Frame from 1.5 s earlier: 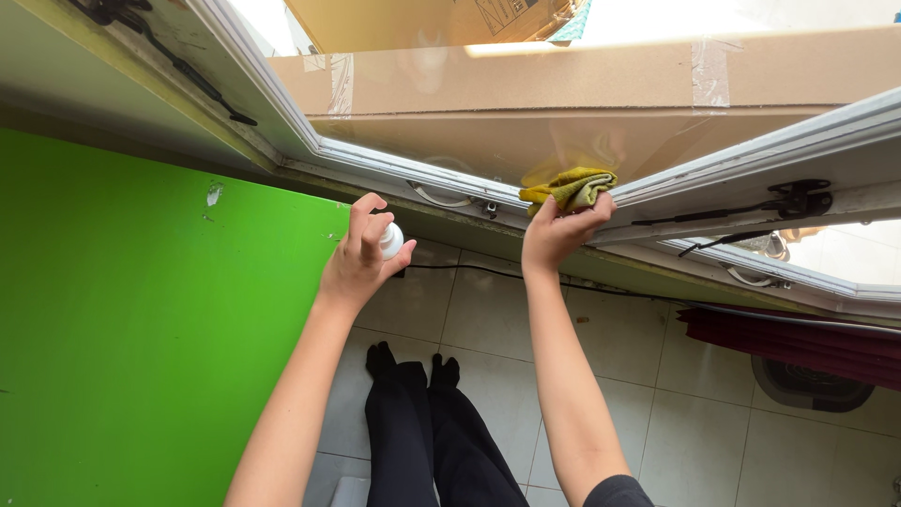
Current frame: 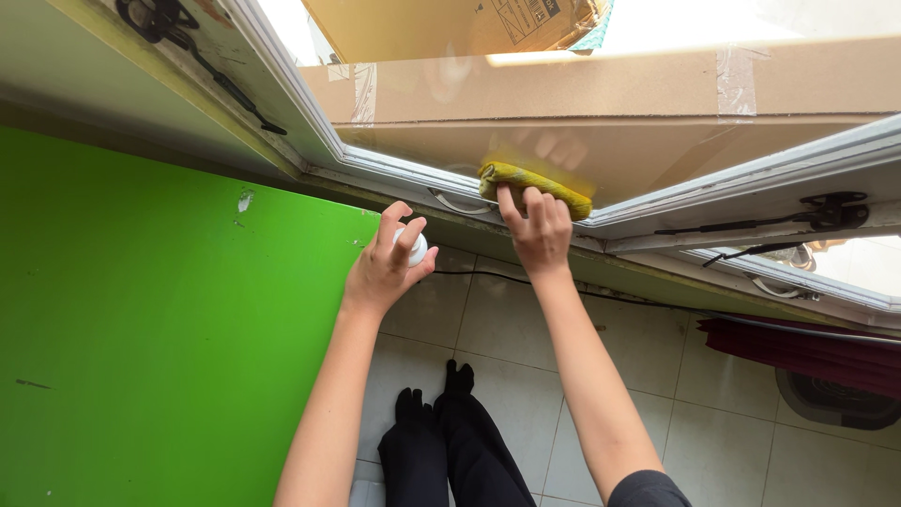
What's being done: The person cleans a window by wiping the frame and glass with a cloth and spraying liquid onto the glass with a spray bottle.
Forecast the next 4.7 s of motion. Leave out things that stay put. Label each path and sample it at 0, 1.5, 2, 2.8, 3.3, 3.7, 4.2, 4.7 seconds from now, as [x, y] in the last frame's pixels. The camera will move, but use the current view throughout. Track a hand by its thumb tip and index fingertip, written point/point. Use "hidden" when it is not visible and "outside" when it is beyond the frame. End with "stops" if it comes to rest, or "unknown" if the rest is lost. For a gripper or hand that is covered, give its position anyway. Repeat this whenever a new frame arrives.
yellow-green cloth: [535, 187] [606, 190] [494, 180] [578, 193] [525, 178] [581, 204] [489, 167] [553, 186]
white spray bottle: [412, 249] [394, 251] [387, 230] [384, 231] [386, 228] stops
left hand: [435, 251]/[420, 222] [420, 247]/[392, 213] [413, 230]/[388, 194] [412, 230]/[385, 192] [411, 229]/[384, 191] [412, 226]/[383, 187] [410, 224]/[382, 189] [410, 221]/[375, 197]
right hand: [519, 198]/[504, 185] [597, 194]/[636, 193] [484, 189]/[470, 175] [564, 192]/[603, 195] [520, 187]/[536, 183] [578, 199]/[610, 211] [476, 179]/[498, 172] [545, 189]/[574, 185]

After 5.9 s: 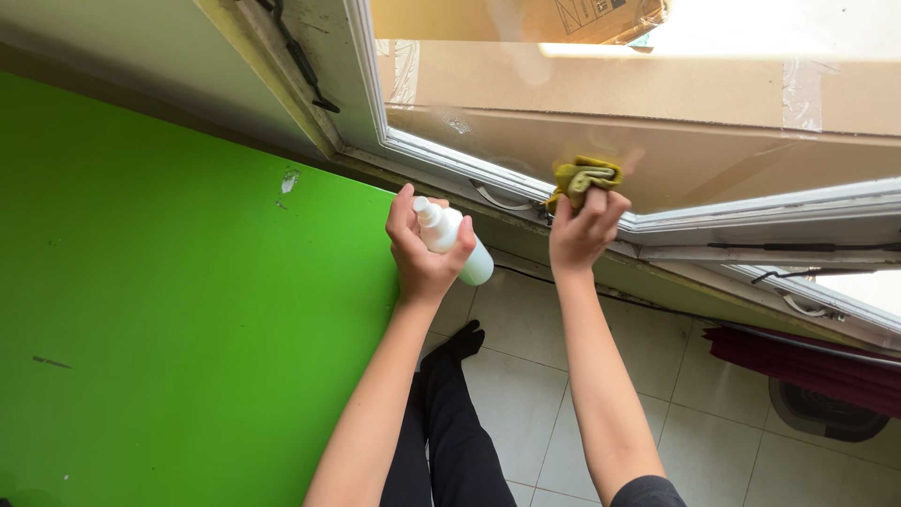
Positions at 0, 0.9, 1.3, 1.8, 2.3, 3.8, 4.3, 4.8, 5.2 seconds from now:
yellow-green cloth: [584, 180] [487, 160] [463, 125] [472, 159] [460, 120] [440, 129] [438, 125] [552, 148] [482, 105]
white spray bottle: [455, 242] [427, 238] [427, 238] [433, 243] [433, 237] [428, 234] stops
left hand: [469, 221]/[409, 189] [445, 219]/[383, 170] [444, 221]/[362, 170] [449, 221]/[369, 171] [448, 216]/[370, 162] [443, 212]/[369, 159] stops
right hand: [568, 191]/[594, 184] [468, 164]/[455, 156] [452, 137]/[430, 124] [453, 169]/[437, 157] [452, 126]/[432, 118] [417, 131]/[408, 128] [419, 129]/[402, 121] [543, 146]/[560, 148] [483, 116]/[484, 110]

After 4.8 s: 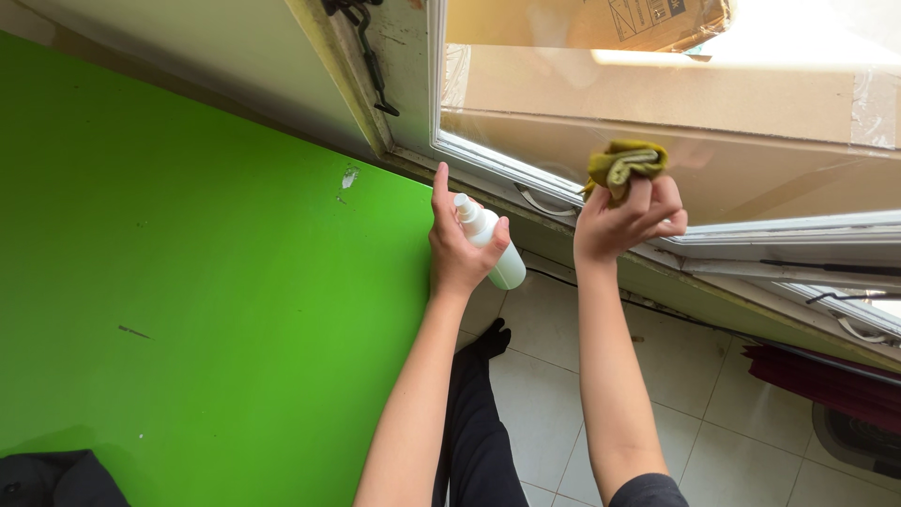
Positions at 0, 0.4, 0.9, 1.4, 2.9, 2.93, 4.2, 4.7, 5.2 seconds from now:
yellow-green cloth: [626, 168] [562, 123] [527, 167] [551, 185] [536, 133] [531, 130] [516, 121] [524, 167] [675, 244]
right hand: [615, 165]/[636, 168] [561, 134]/[566, 128] [510, 176]/[497, 165] [531, 190]/[519, 180] [525, 134]/[516, 131] [518, 136]/[509, 130] [496, 130]/[484, 117] [523, 180]/[516, 176] [661, 234]/[696, 248]

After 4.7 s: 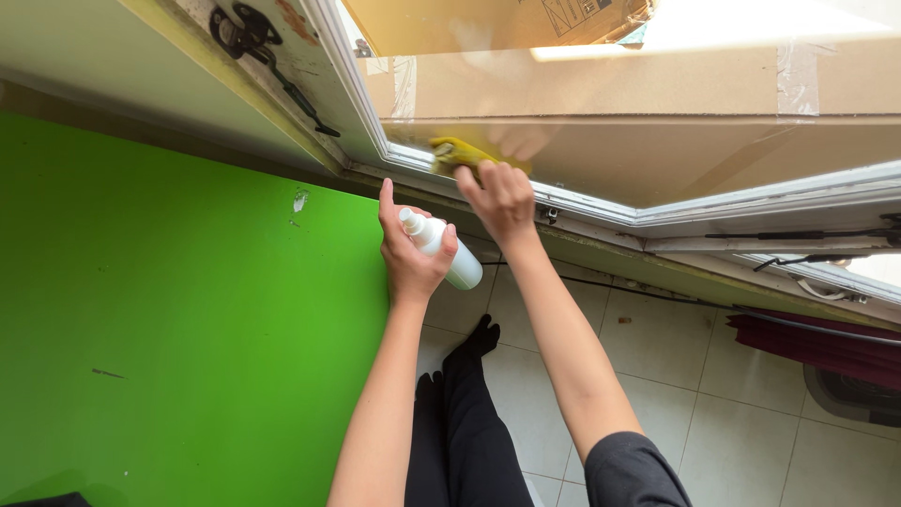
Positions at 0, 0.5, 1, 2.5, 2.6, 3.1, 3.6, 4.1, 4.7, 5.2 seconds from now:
yellow-green cloth: [474, 159] [640, 220] [568, 190] [499, 173] [529, 184] [578, 217] [622, 229] [620, 238] [644, 242] [628, 288]
white spray bottle: [442, 251] [442, 254] [449, 254] [449, 259] [453, 276] [467, 351] [462, 395] [448, 435] [528, 389] [597, 378]
left hand: [454, 228]/[387, 183] [454, 231]/[389, 185] [460, 232]/[396, 187] [469, 251]/[423, 205] [472, 264]/[425, 217] [485, 341]/[439, 294] [481, 383]/[439, 333] [471, 418]/[425, 363] [551, 380]/[520, 322] [624, 359]/[589, 306]
right hand: [477, 173]/[466, 170] [626, 212]/[661, 222] [547, 192]/[575, 192] [505, 184]/[502, 179] [526, 192]/[536, 189] [562, 217]/[593, 219] [606, 229]/[637, 233] [621, 237]/[651, 238] [647, 251]/[670, 256] [632, 292]/[650, 294]

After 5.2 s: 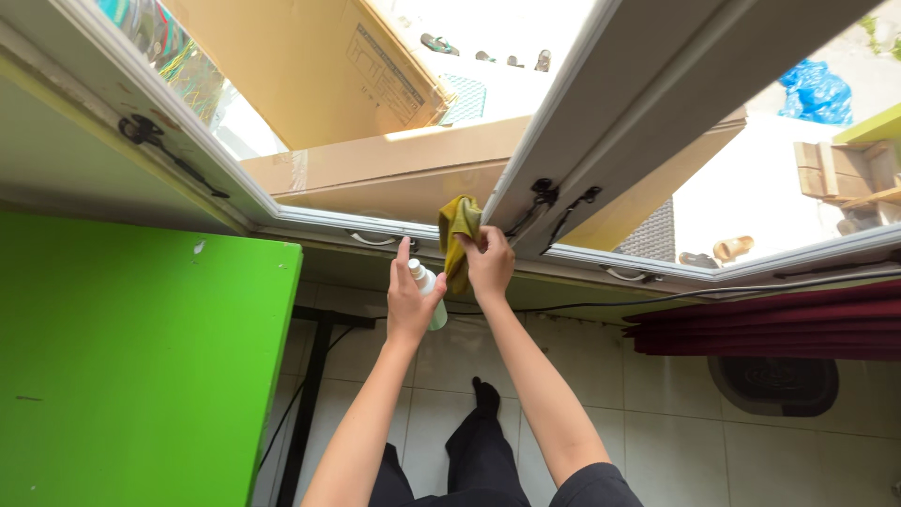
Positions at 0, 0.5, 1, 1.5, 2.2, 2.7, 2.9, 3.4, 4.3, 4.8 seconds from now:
yellow-green cloth: [459, 235] [534, 292] [765, 260] [869, 215] outside outside outside outside outside outside
white spray bottle: [427, 293] [511, 319] [721, 277] [880, 185] [784, 247] [730, 271] [737, 263] [739, 247] [747, 257] [730, 267]
left hand: [446, 276]/[405, 239] [528, 298]/[512, 263] [745, 271]/[767, 232] outside [804, 223]/[841, 183] [754, 242]/[741, 202] [764, 230]/[743, 202] [764, 203]/[762, 167] [780, 229]/[755, 201] [754, 245]/[734, 208]
right hand: [462, 237]/[477, 237] [550, 271]/[535, 267] [805, 237]/[793, 226] outside outside outside outside outside outside [832, 29]/outside

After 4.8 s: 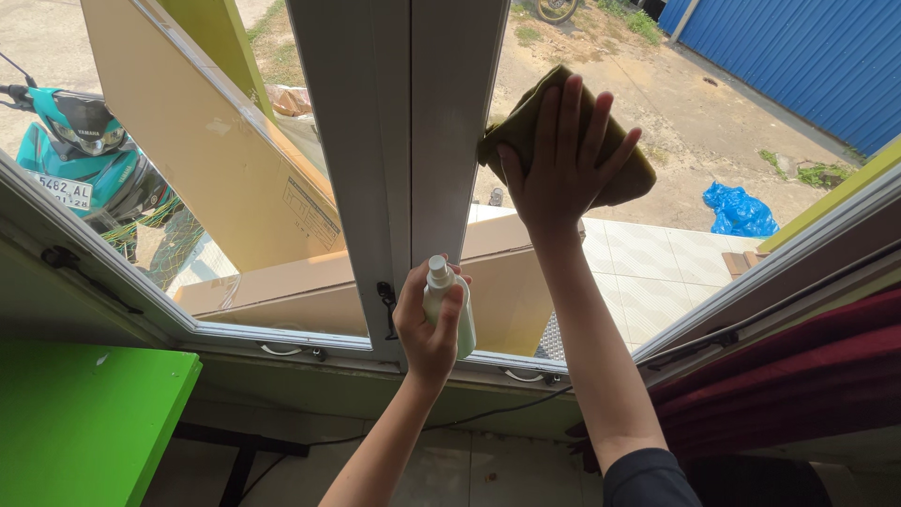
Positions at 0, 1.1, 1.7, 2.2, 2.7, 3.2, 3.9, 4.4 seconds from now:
yellow-green cloth: [566, 144] [589, 115] [650, 149] [607, 104] [651, 110] [585, 139] [662, 133] [711, 61]
white spray bottle: [448, 307] [463, 261] [455, 206] [460, 219] [466, 219] [469, 183] [536, 38] [450, 149]
left hand: [457, 288]/[447, 263] [484, 243]/[470, 203] [489, 193]/[460, 137] [492, 197]/[468, 143] [496, 206]/[478, 146] [504, 164]/[476, 98] [580, 31]/outside [489, 133]/[442, 52]
right hand: [505, 143]/[563, 93] [516, 121]/[585, 52] [614, 133]/[705, 98] [544, 111]/[614, 49] [618, 83]/[719, 49] [521, 145]/[574, 91] [638, 117]/[719, 75] [696, 27]/outside

